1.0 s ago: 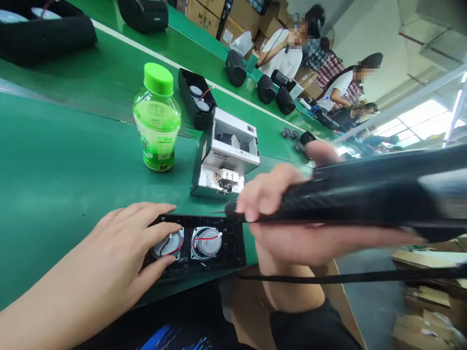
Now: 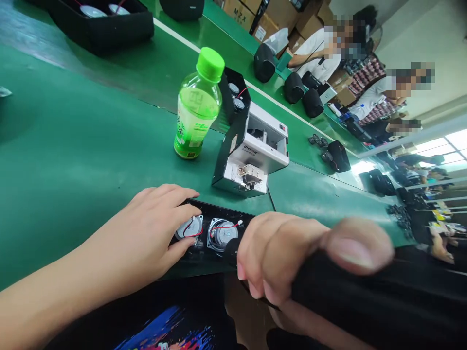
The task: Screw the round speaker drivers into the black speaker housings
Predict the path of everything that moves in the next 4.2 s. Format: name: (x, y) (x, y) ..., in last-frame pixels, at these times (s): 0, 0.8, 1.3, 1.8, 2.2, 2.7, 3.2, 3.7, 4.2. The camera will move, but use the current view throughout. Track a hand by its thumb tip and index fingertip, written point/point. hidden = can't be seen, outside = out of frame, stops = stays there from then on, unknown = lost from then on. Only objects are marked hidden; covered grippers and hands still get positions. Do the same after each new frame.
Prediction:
black electric screwdriver: hidden (301, 307) (312, 341) (384, 270) (421, 130) (399, 184) (336, 162) (323, 167) (295, 177)
left hand: (188, 232)/(198, 221) (187, 235)/(194, 225) (178, 236)/(192, 227) (173, 230)/(197, 219) (174, 229)/(191, 218) (178, 231)/(190, 220) (178, 233)/(192, 222) (178, 232)/(193, 223) (182, 234)/(194, 223)

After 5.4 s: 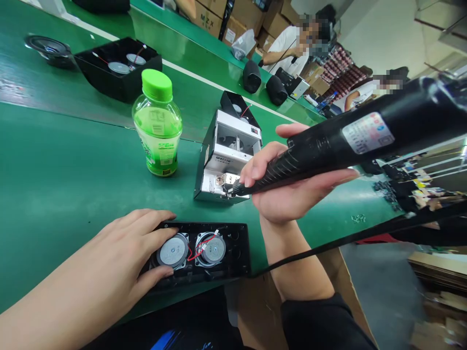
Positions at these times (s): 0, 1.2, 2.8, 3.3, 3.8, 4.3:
black electric screwdriver: (343, 141) (377, 176) (315, 150) (296, 310) (271, 301) hidden
right hand: (375, 141)/(273, 140) (401, 209)/(291, 160) (378, 135)/(280, 127) (320, 289)/(273, 276) (277, 256)/(230, 254) unknown

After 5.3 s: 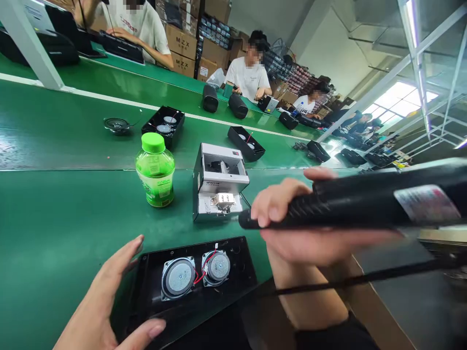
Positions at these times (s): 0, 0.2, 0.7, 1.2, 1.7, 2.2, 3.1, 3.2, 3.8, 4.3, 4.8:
black electric screwdriver: (358, 202) (292, 180) (282, 186) (159, 223) (157, 222) (174, 221) (315, 181) (306, 181) (294, 191) hidden (104, 341)
black speaker housing with two fitted drivers: (193, 282) (191, 286) (194, 281) (186, 280) (188, 281) (189, 281) (190, 284) (189, 285) (195, 279) (174, 283) (174, 281)
left hand: (149, 300)/(134, 248) (151, 312)/(133, 257) (167, 316)/(142, 249) (175, 325)/(145, 249) (179, 325)/(149, 250) (179, 312)/(151, 248) (155, 307)/(136, 255) (155, 311)/(135, 255) (172, 314)/(141, 249) (187, 317)/(150, 247) (189, 317)/(153, 244)
right hand: (445, 236)/(308, 174) (328, 204)/(252, 175) (336, 161)/(265, 160) (167, 208)/(146, 217) (169, 212)/(137, 224) (181, 254)/(138, 232) (376, 196)/(281, 169) (353, 199)/(270, 174) (329, 170)/(271, 168) (144, 313)/(77, 343) (132, 309)/(76, 340)

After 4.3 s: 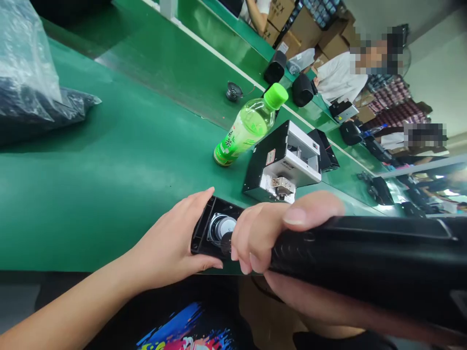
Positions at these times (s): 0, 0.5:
right hand: (377, 241)/(296, 231) (314, 231)/(261, 229)

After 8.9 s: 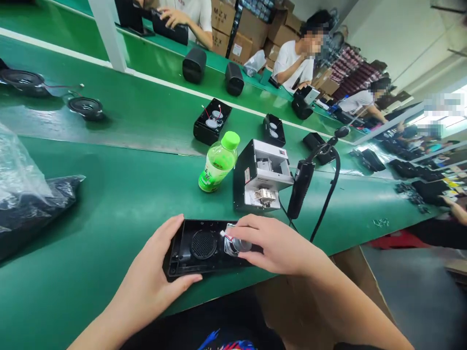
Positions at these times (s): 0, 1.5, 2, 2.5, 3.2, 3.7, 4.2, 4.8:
black speaker housing: (215, 247) hidden (227, 244) (227, 244) (227, 244) (227, 244) (227, 241) (224, 240)
round speaker driver with red wire: (88, 108) hidden (213, 247) (197, 292) (194, 298) (167, 238) (186, 248) (185, 249)

